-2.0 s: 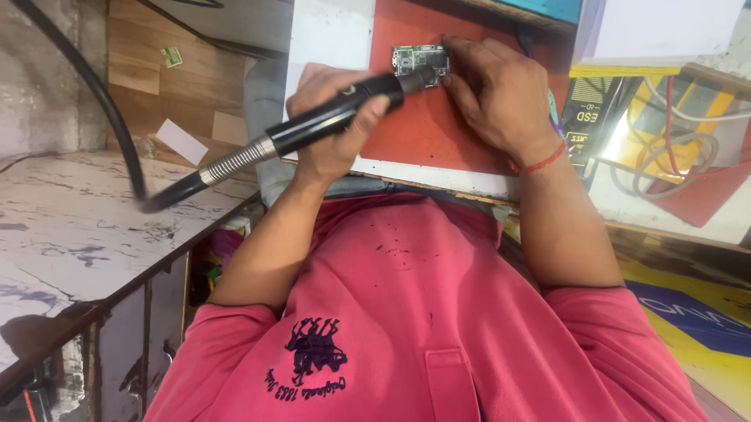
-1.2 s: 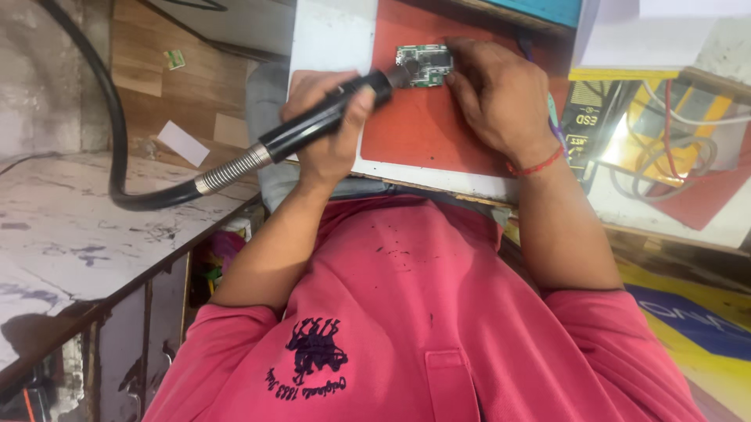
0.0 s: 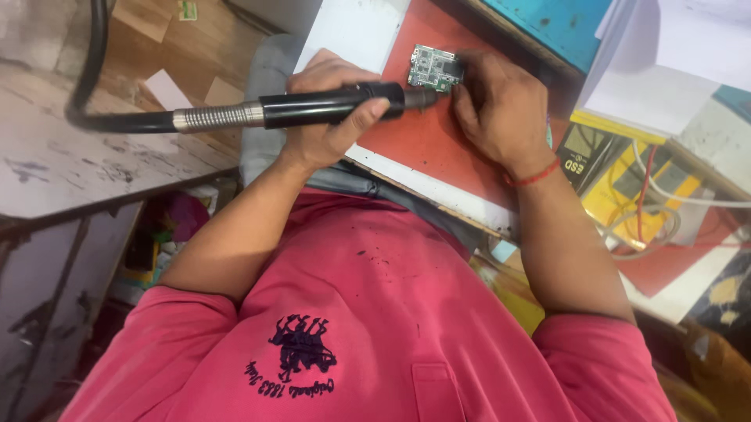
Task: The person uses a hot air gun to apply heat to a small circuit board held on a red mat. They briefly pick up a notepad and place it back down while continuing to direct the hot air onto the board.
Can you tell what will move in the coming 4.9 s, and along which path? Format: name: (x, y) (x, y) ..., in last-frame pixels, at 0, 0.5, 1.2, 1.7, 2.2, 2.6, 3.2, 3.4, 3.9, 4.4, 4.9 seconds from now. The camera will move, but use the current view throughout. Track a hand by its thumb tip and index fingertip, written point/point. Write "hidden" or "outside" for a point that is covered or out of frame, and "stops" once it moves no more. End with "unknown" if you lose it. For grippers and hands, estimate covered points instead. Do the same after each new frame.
black hot air gun: (322, 108) (295, 104) (305, 111) (303, 107) (299, 90) (302, 96) (297, 97) (301, 97) (299, 107) (305, 107) (306, 104)
small green circuit board: (435, 68) (427, 73) (429, 73) (429, 71) (428, 55) (432, 61) (427, 63) stops
left hand: (385, 107)/(375, 86) (364, 88)/(351, 68) (373, 100)/(360, 76) (366, 94)/(356, 68) (363, 81)/(348, 55) (363, 98)/(355, 77) (363, 94)/(353, 69) (364, 86)/(349, 64) (368, 99)/(353, 70) (371, 106)/(363, 77) (373, 110)/(365, 83)

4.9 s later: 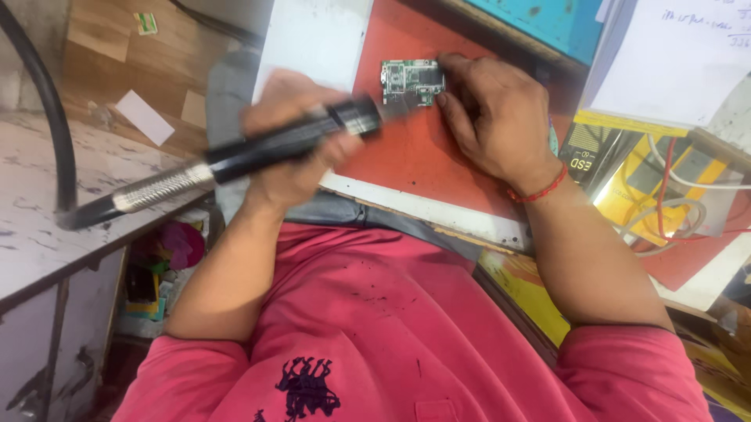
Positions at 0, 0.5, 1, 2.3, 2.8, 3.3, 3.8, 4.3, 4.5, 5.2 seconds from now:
black hot air gun: (282, 143) (281, 148) (280, 133) (271, 138) (277, 126) (294, 147) (294, 147) (291, 151) (274, 142) (278, 147)
small green circuit board: (412, 81) (409, 81) (410, 75) (402, 87) (410, 87) (413, 90) (414, 93) (411, 94) (412, 97) (408, 92)
left hand: (357, 144)/(346, 111) (361, 152)/(345, 107) (359, 134)/(345, 94) (349, 133)/(335, 98) (348, 121)/(335, 90) (373, 142)/(359, 102) (371, 139)/(353, 107) (368, 144)/(349, 106) (354, 137)/(336, 99) (359, 146)/(350, 111)

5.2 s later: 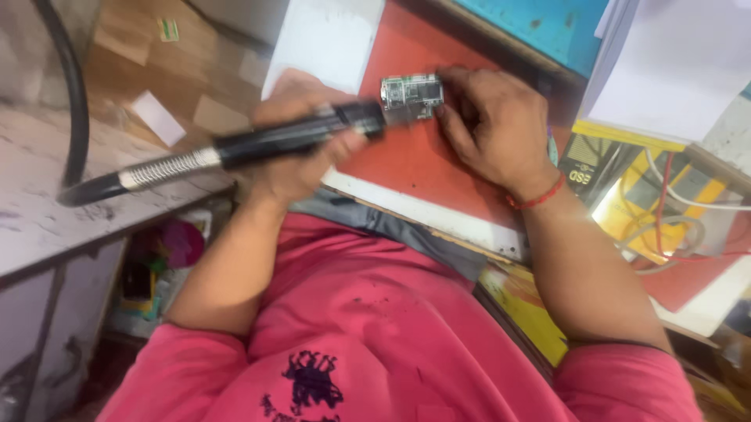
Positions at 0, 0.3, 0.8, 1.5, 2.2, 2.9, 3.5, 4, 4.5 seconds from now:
black hot air gun: (286, 138) (274, 130) (287, 145) (292, 136) (292, 137) (301, 139) (274, 136) (289, 135) (307, 139)
left hand: (363, 141)/(356, 109) (348, 130)/(340, 101) (364, 137)/(348, 104) (362, 135)/(347, 98) (366, 141)/(351, 104) (374, 150)/(359, 107) (342, 136)/(337, 104) (359, 129)/(342, 95) (379, 140)/(358, 95)
right hand: (445, 107)/(446, 74) (446, 111)/(446, 81) (445, 108)/(444, 72) (445, 107)/(444, 76) (443, 108)/(443, 76) (446, 109)/(448, 76) (443, 110)/(446, 78) (450, 109)/(452, 79) (444, 111)/(459, 56)

